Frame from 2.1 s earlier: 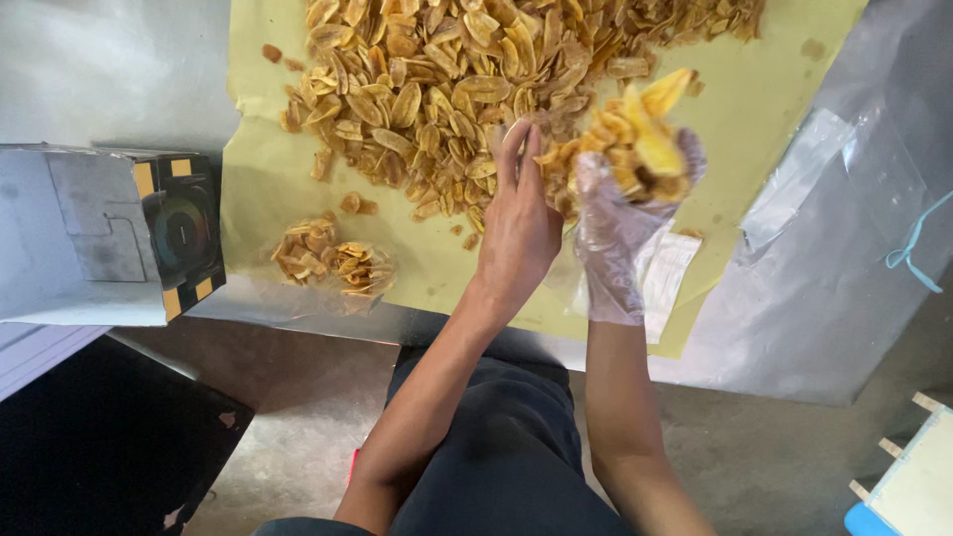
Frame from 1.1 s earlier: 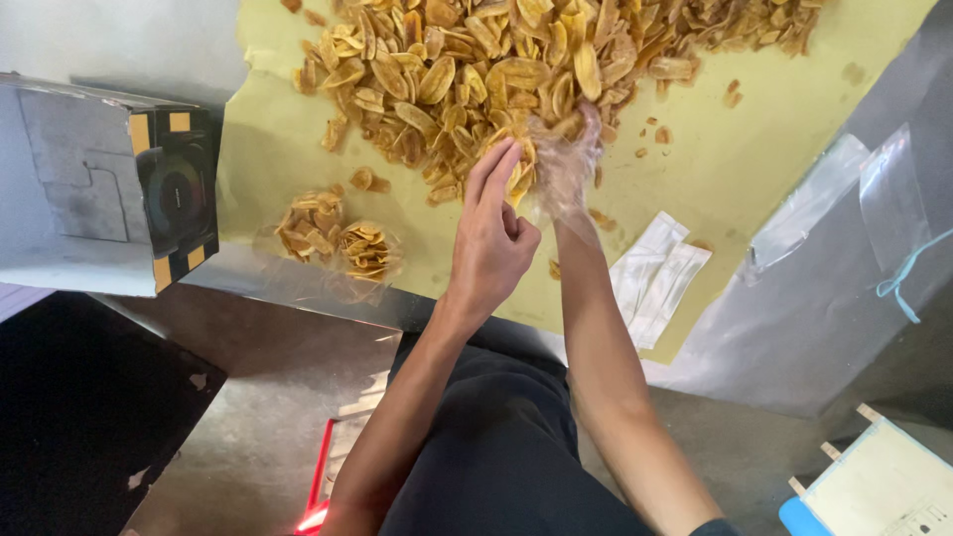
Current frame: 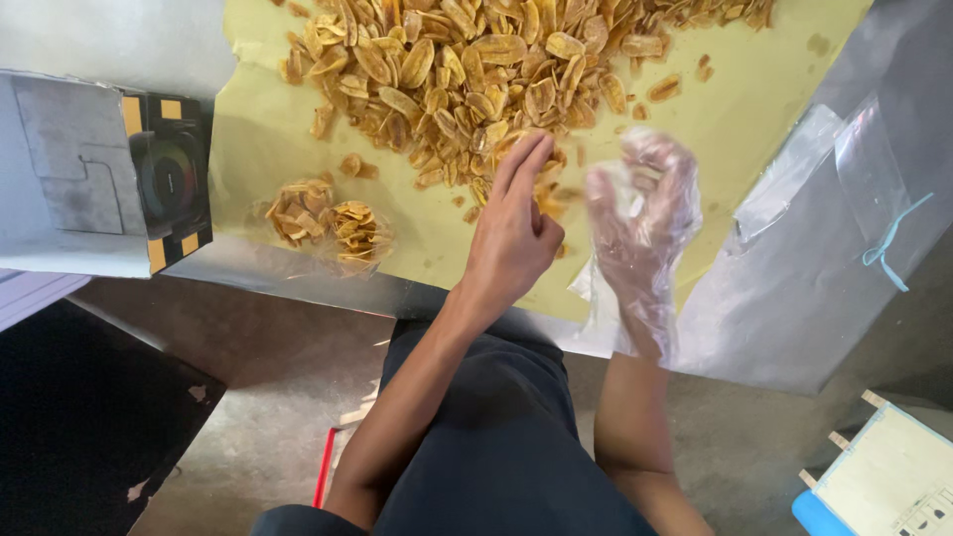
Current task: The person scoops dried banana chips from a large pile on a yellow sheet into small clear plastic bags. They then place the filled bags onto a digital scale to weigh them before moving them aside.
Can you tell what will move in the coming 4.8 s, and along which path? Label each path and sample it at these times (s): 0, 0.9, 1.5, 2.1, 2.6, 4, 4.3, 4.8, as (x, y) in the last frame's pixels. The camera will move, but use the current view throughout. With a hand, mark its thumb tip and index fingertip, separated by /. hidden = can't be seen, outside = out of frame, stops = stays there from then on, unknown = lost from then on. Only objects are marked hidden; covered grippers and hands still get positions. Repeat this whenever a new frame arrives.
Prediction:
clear plastic bag for chips: (524, 167) (497, 258) (525, 244) (557, 247) (560, 279) (482, 307) (411, 270) (442, 292)
handful of banana chips: hidden hidden (640, 155) (613, 225) (588, 213) hidden hidden hidden
left hand: (536, 225)/(539, 145) (484, 281)/(479, 220) (519, 250)/(503, 187) (538, 248)/(529, 182) (535, 264)/(530, 198) (446, 285)/(459, 247) (387, 267)/(363, 237) (400, 283)/(367, 254)
right hand: (597, 172)/(631, 153) (492, 171)/(531, 105) (611, 163)/(652, 145) (580, 226)/(600, 221) (577, 230)/(598, 221) (530, 266)/(540, 260) (609, 257)/(636, 249) (618, 258)/(642, 260)

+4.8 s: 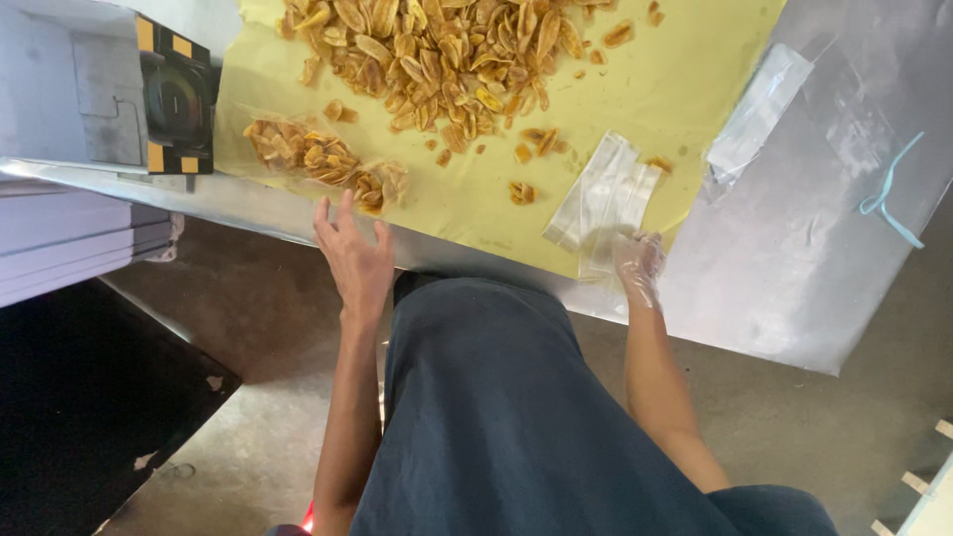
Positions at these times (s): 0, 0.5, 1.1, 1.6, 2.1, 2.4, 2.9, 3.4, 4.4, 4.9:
clear plastic bag for chips: hidden hidden (591, 221) (610, 225) (605, 239) (608, 242) (581, 211) (610, 220) (618, 225) (648, 202)
stack of empty clear plastic bags: (631, 208) (620, 212) (641, 221) (644, 219) (637, 223) (637, 223) (650, 216) stops
left hand: (378, 224)/(346, 191) (568, 234)/(566, 207) (577, 222)/(585, 222) (591, 238)/(587, 241) (595, 242)/(595, 245) (602, 244)/(603, 245) (573, 219)/(565, 203) (608, 223)/(596, 190) (599, 219)/(614, 202) (623, 244)/(673, 197)
right hand: (612, 236)/(640, 241) (579, 245)/(623, 231) (573, 271)/(602, 241) (569, 260)/(633, 222) (573, 267)/(624, 221) (581, 267)/(627, 221) (603, 238)/(641, 212) (614, 244)/(616, 239) (627, 235)/(635, 225) (656, 212)/(629, 189)

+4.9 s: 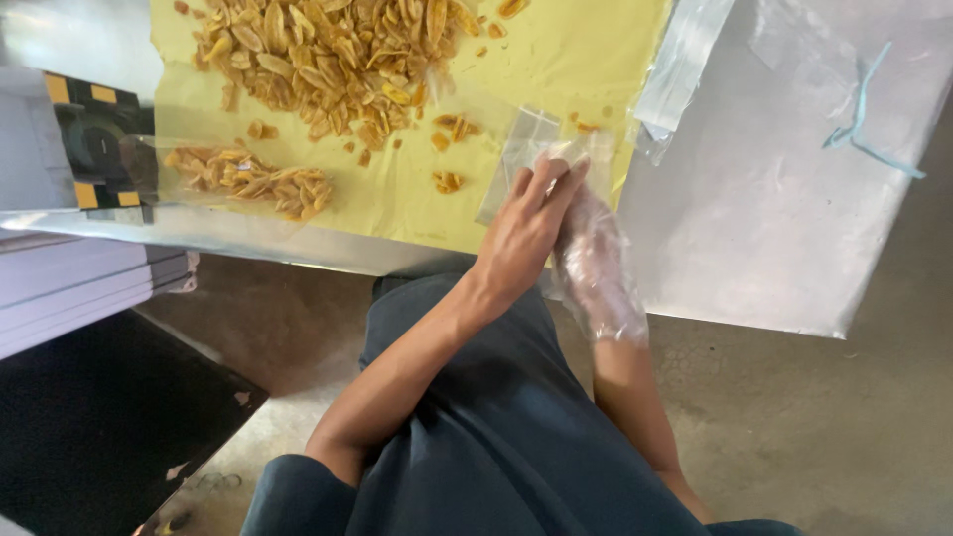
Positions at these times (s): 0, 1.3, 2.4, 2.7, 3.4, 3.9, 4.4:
clear plastic bag for chips: (563, 167) (543, 144) (476, 128) (460, 78) (463, 44) (449, 42) (448, 43)
handful of banana chips: hidden hidden (536, 2) (564, 14) (486, 29) hidden hidden
left hand: (546, 215)/(578, 157) (499, 185)/(527, 155) (472, 175)/(463, 130) (461, 116)/(442, 64) (478, 88)/(448, 24) (478, 86)/(450, 27) (474, 92)/(457, 35)
right hand: (574, 176)/(548, 157) (530, 133)/(531, 134) (507, 7)/outside outside (472, 45)/(485, 3) (522, 19)/outside outside

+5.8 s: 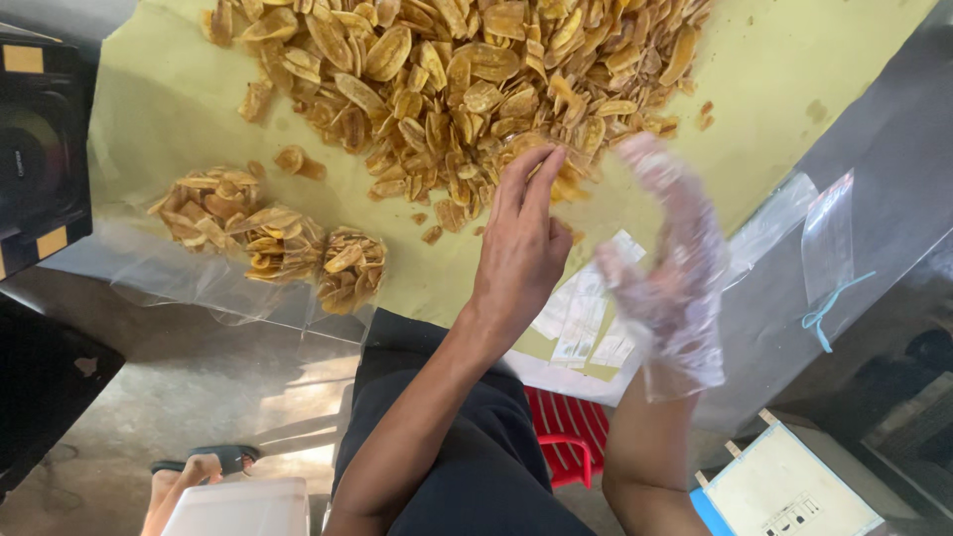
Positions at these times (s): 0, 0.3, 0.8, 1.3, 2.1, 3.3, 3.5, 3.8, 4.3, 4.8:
clear plastic bag for chips: (548, 167) (538, 157) (549, 189) (552, 200) (526, 322) (407, 360) stops
clear plastic bag for chips: hidden hidden hidden hidden hidden hidden hidden (563, 254) (587, 351) (590, 382)
stack of empty clear plastic bags: (615, 342) (615, 342) (615, 342) (615, 342) (615, 342) (615, 342) (615, 342) (615, 342) (642, 349) (639, 367)
handful of banana chips: hidden hidden (656, 160) (566, 211) hidden hidden hidden hidden hidden hidden
left hand: (547, 225)/(558, 148) (534, 227)/(536, 151) (541, 238)/(549, 164) (540, 236)/(540, 164) (512, 382)/(533, 333) (394, 334)/(364, 304) (397, 355)/(369, 326) (469, 347)/(464, 320) (557, 376)/(562, 359) (576, 402)/(578, 387)
right hand: (607, 230)/(654, 162) (629, 114)/(689, 98) (662, 152)/(693, 145) (581, 236)/(611, 222) (602, 346)/(605, 356) (545, 294)/(580, 284) (521, 278)/(575, 271) (555, 286)/(562, 282) (588, 372)/(581, 367) (597, 387)/(585, 368)

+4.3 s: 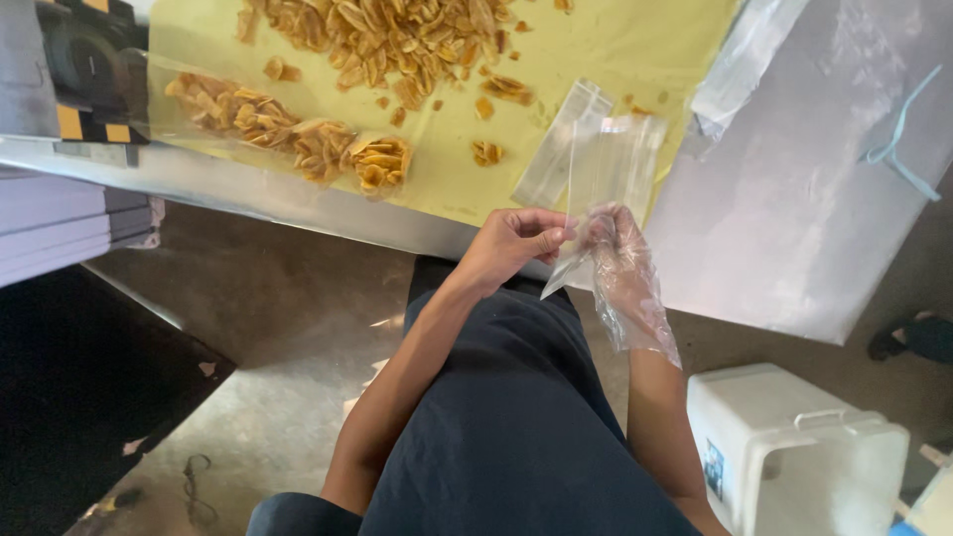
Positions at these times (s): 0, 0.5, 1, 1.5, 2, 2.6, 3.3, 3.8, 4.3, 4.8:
clear plastic bag for chips: (587, 201) (595, 228) (571, 252) (544, 197) (562, 245) (584, 260) (579, 196) (581, 173) (601, 153) (566, 125)
left hand: (560, 231)/(569, 223) (580, 245)/(586, 240) (583, 242)/(576, 230) (542, 218)/(539, 196) (559, 222)/(549, 205) (566, 265)/(580, 230) (565, 228)/(584, 180) (576, 238)/(598, 196) (571, 230)/(575, 221) (556, 196)/(574, 157)
right hand: (593, 221)/(589, 223) (604, 231)/(592, 222) (584, 233)/(592, 191) (593, 201)/(647, 167) (581, 223)/(571, 235) (606, 242)/(606, 235) (589, 252)/(590, 222) (567, 191)/(571, 143) (586, 152)/(581, 119) (567, 198)/(564, 153)

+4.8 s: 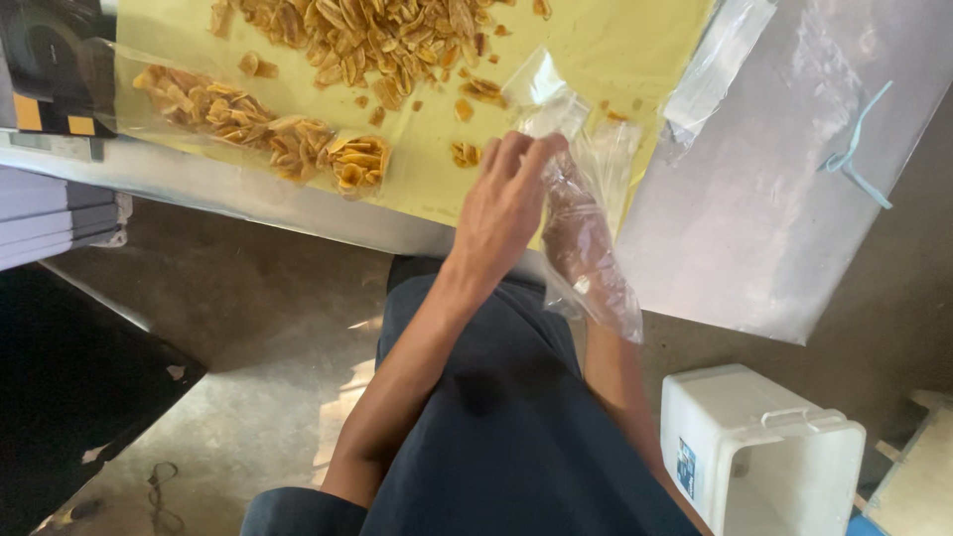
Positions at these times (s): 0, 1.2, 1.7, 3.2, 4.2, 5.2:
clear plastic bag for chips: (551, 112) (458, 145) (415, 35) outside outside (465, 2)
left hand: (539, 183)/(559, 143) (478, 194)/(484, 159) (427, 77)/(415, 10) (482, 4)/outside (456, 52)/outside (483, 50)/outside
right hand: (550, 188)/(548, 142) outside outside outside outside outside

